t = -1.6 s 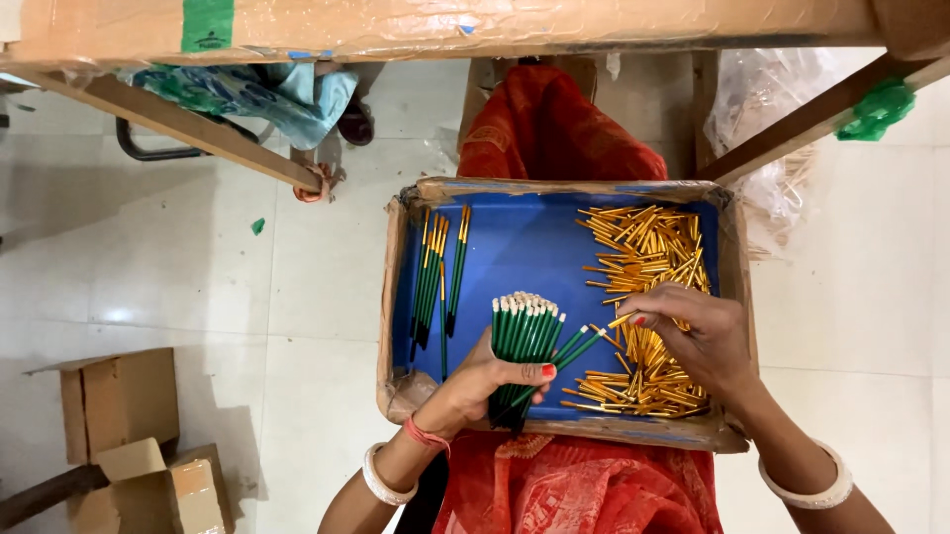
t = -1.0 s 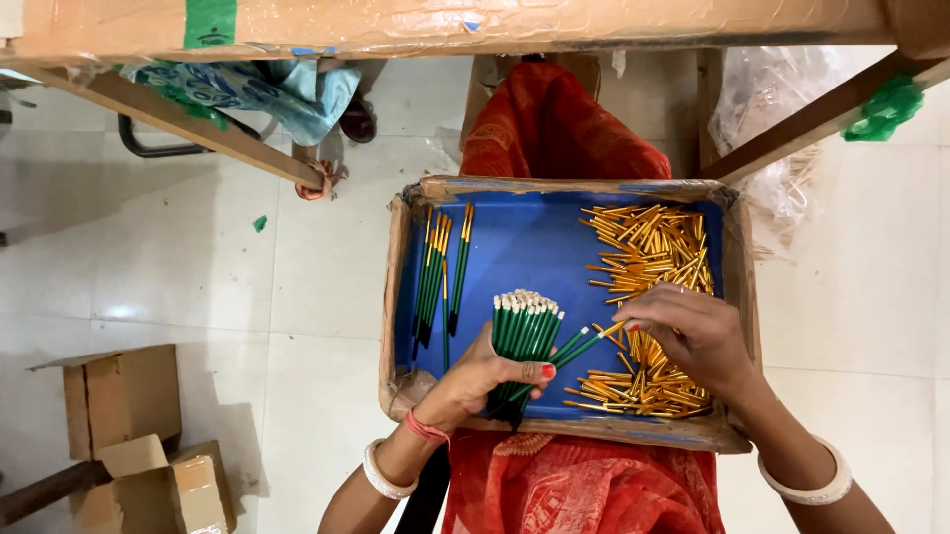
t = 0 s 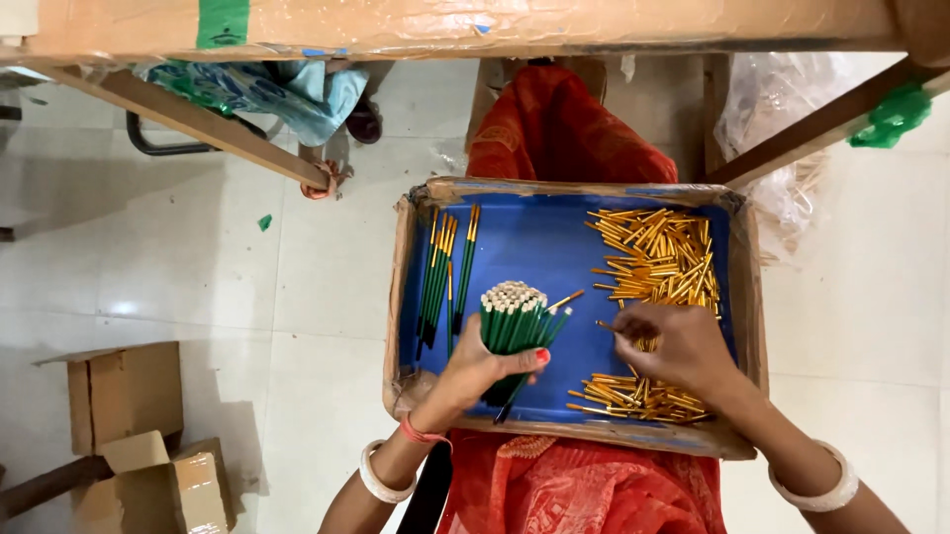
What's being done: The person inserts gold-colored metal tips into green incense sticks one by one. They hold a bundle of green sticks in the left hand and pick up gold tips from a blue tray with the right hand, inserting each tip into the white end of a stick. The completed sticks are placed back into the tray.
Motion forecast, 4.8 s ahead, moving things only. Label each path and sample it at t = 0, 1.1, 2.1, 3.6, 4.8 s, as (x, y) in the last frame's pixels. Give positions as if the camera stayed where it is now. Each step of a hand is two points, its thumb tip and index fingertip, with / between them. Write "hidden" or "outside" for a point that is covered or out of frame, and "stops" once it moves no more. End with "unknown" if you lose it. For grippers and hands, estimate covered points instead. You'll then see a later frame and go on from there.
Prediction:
bundle of green sticks: (512, 329) (511, 338) (549, 337) (569, 341) (558, 338)
gold brush tip: (610, 328) (502, 223) stops
left hand: (546, 351)/(534, 347) (525, 353)/(523, 321) (573, 365)/(572, 350) (588, 379)/(593, 359) (579, 374)/(586, 359)
right hand: (620, 340)/(624, 326) (617, 317)/(611, 280) (666, 343)/(666, 331) (691, 315)/(682, 307) (685, 315)/(676, 313)

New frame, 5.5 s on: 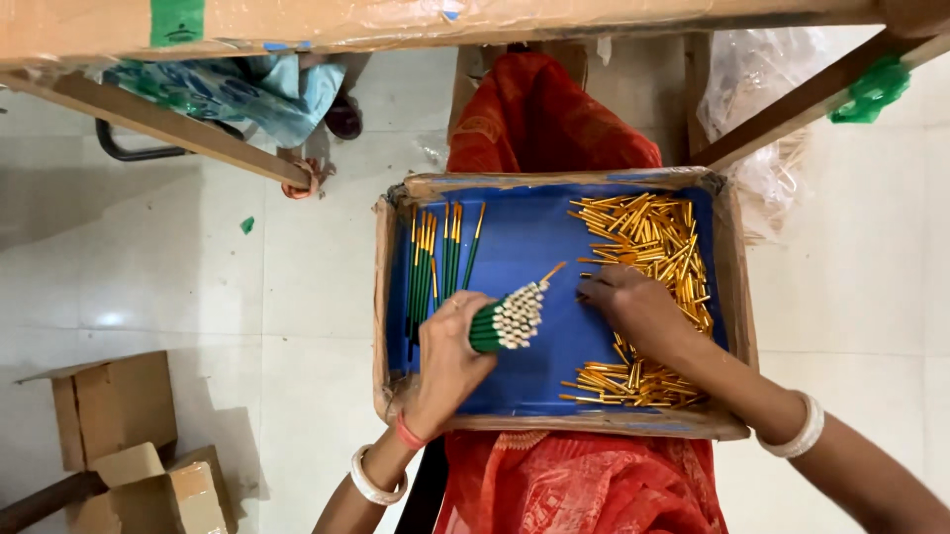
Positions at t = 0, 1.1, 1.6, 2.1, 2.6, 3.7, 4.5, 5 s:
bundle of green sticks: (502, 322) (524, 333) (526, 332) (525, 332) (536, 345) (552, 345) (561, 355) (520, 312)
gold brush tip: (588, 277) (631, 295) (631, 297) (626, 299) (597, 307) (541, 195) stops
gold brush tip: hidden hidden hidden hidden hidden (660, 293) (637, 320) (576, 213)
left hand: (492, 343)/(500, 304) (559, 360)/(549, 344) (561, 359)/(551, 342) (563, 361)/(550, 344) (527, 353)/(536, 325) (584, 379)/(575, 363) (573, 374)/(571, 348) (535, 335)/(525, 309)
right hand: (590, 305)/(583, 288) (643, 285)/(639, 268) (644, 285)/(644, 273) (640, 286)/(642, 279) (601, 297)/(600, 295) (660, 293)/(654, 283) (636, 298)/(627, 289) (625, 320)/(635, 307)

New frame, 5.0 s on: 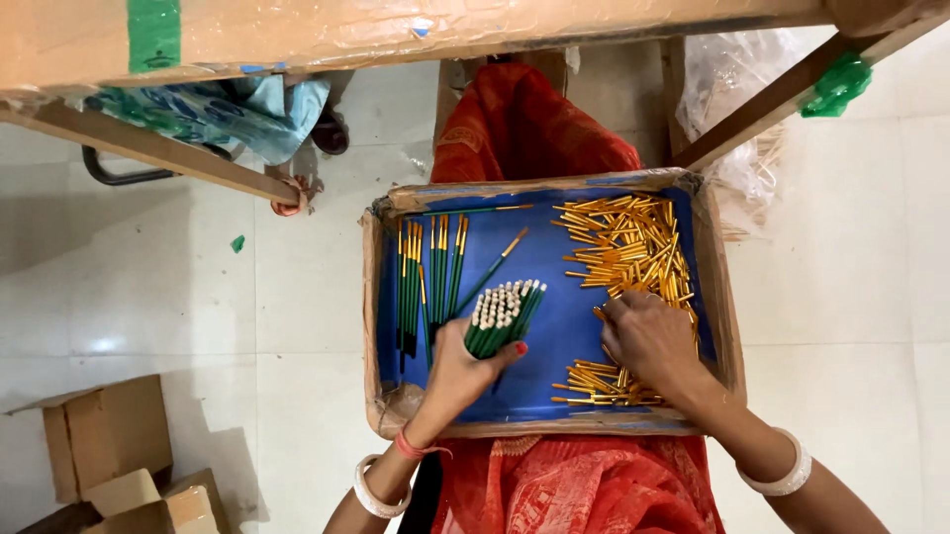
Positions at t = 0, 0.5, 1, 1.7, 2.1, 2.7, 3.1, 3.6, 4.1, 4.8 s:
bundle of green sticks: (499, 319) (530, 347) (538, 353) (535, 334) (533, 345) (532, 347) (528, 347) (521, 347) (515, 345) (523, 366)
gold brush tip: hidden hidden hidden hidden (641, 329) (636, 336) (626, 336) (614, 337) (604, 334) (581, 323)
left hand: (515, 341)/(504, 316) (553, 361)/(548, 357) (567, 374)/(562, 361) (564, 365)/(559, 344) (566, 374)/(561, 363) (558, 384)/(556, 354) (552, 386)/(551, 362) (544, 386)/(543, 363) (537, 384)/(538, 362) (528, 382)/(526, 357)
right hand: (604, 324)/(614, 311) (628, 341)/(632, 324) (657, 342)/(648, 321) (652, 347)/(634, 325) (646, 336)/(638, 320) (666, 326)/(651, 315) (654, 330)/(644, 316) (642, 339)/(632, 317) (631, 332)/(623, 315) (611, 329)/(593, 314)

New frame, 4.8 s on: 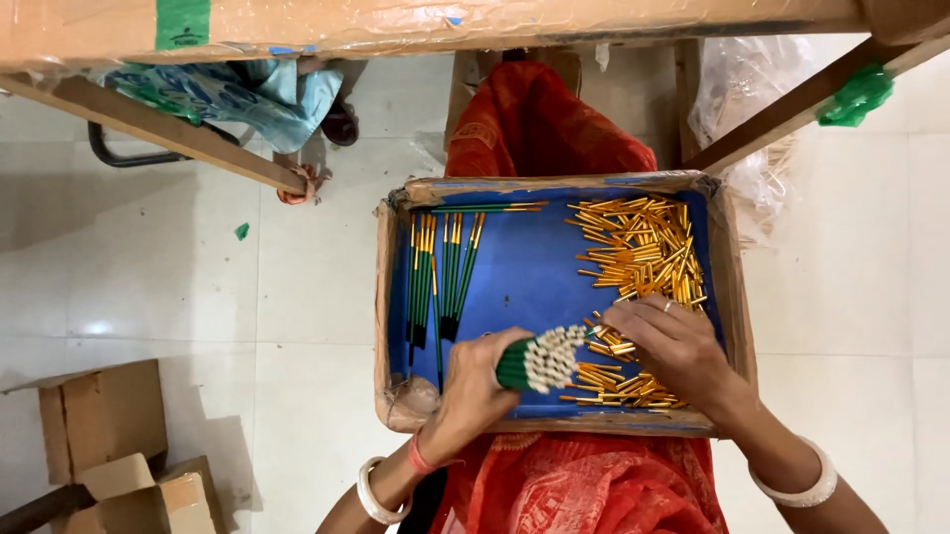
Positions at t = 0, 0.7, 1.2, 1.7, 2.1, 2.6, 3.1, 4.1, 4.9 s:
bundle of green sticks: (534, 363) (506, 342) (512, 349) (515, 342) (482, 322) (535, 340) (539, 344) (552, 355) (546, 345)
gold brush tip: (597, 322) (481, 237) (481, 237) (481, 237) (481, 237) (481, 237) (481, 237) hidden hidden
gold brush tip: hidden (612, 307) (608, 324) (589, 328) (531, 225) stops
gold brush tip: hidden hidden hidden hidden hidden (621, 305) (632, 300) (608, 308) (504, 262)
left hand: (539, 380)/(538, 355) (537, 372)/(526, 365) (541, 381)/(536, 368) (543, 386)/(539, 373) (497, 344)/(504, 318) (560, 371)/(562, 350) (569, 370)/(569, 351) (560, 371)/(550, 352) (573, 375)/(576, 356)
right hand: (624, 330)/(606, 314) (644, 304)/(617, 288) (641, 307)/(620, 296) (614, 316)/(598, 313) (600, 320)/(602, 303) (630, 321)/(630, 308) (634, 299)/(618, 295) (605, 309)/(597, 300) (636, 328)/(632, 310)

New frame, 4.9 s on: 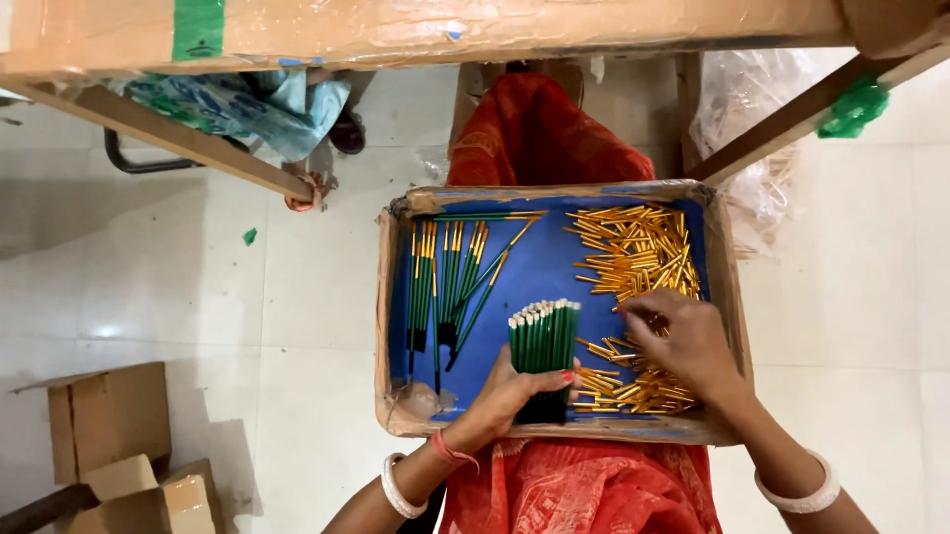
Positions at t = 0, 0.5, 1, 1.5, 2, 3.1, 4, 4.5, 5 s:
bundle of green sticks: (542, 349) (540, 352) (528, 340) (505, 323) (533, 348) (539, 341) hidden hidden (539, 296)
gold brush tip: (620, 309) (638, 308) (586, 299) (524, 235) (524, 235) (524, 235) hidden hidden hidden
gold brush tip: hidden hidden hidden hidden (664, 312) (667, 320) (637, 247) (637, 247) hidden
left hand: (569, 377)/(572, 359) (572, 381)/(568, 365) (521, 351)/(525, 329) (536, 345)/(532, 336) (566, 379)/(559, 369) (574, 376)/(572, 358) unknown
right hand: (630, 330)/(626, 312) (649, 291)/(639, 286) (611, 292)/(602, 284) (618, 304)/(615, 293) (661, 305)/(660, 288) (662, 315)/(657, 299) (586, 260)/(581, 250) (624, 263)/(614, 253) (631, 252)/(630, 246)

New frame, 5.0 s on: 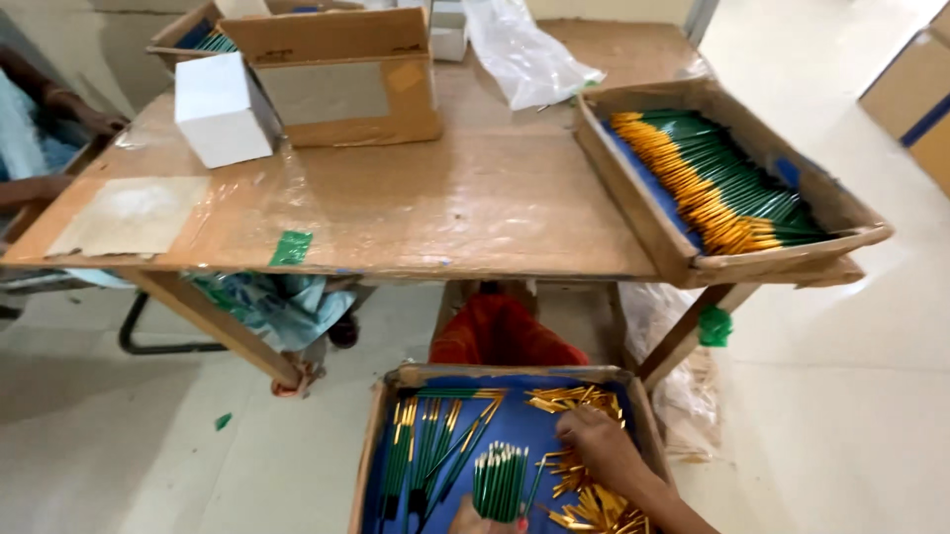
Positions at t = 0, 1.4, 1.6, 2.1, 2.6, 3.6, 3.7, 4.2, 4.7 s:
bundle of green sticks: (499, 484) (515, 507) (491, 492) (499, 492) (496, 489) outside (507, 528) (511, 508) (518, 509)
gold brush tip: hidden (567, 465) (542, 490) (504, 413) (504, 413) hidden hidden hidden hidden
gold brush tip: hidden hidden hidden (575, 452) (579, 469) (493, 447) (493, 447) hidden hidden
left hand: (493, 507)/(508, 478) (521, 519)/(517, 499) (494, 506)/(493, 480) (529, 521)/(527, 506) (520, 518)/(527, 515) outside outside outside/(538, 532) outside/(542, 533)
right hand: (569, 442)/(567, 437) (575, 460)/(575, 453) (551, 481)/(549, 469) (590, 440)/(587, 427) (592, 449)/(589, 443) (550, 467)/(549, 459) (554, 465)/(555, 456) (597, 456)/(582, 459) (585, 461)/(573, 465)

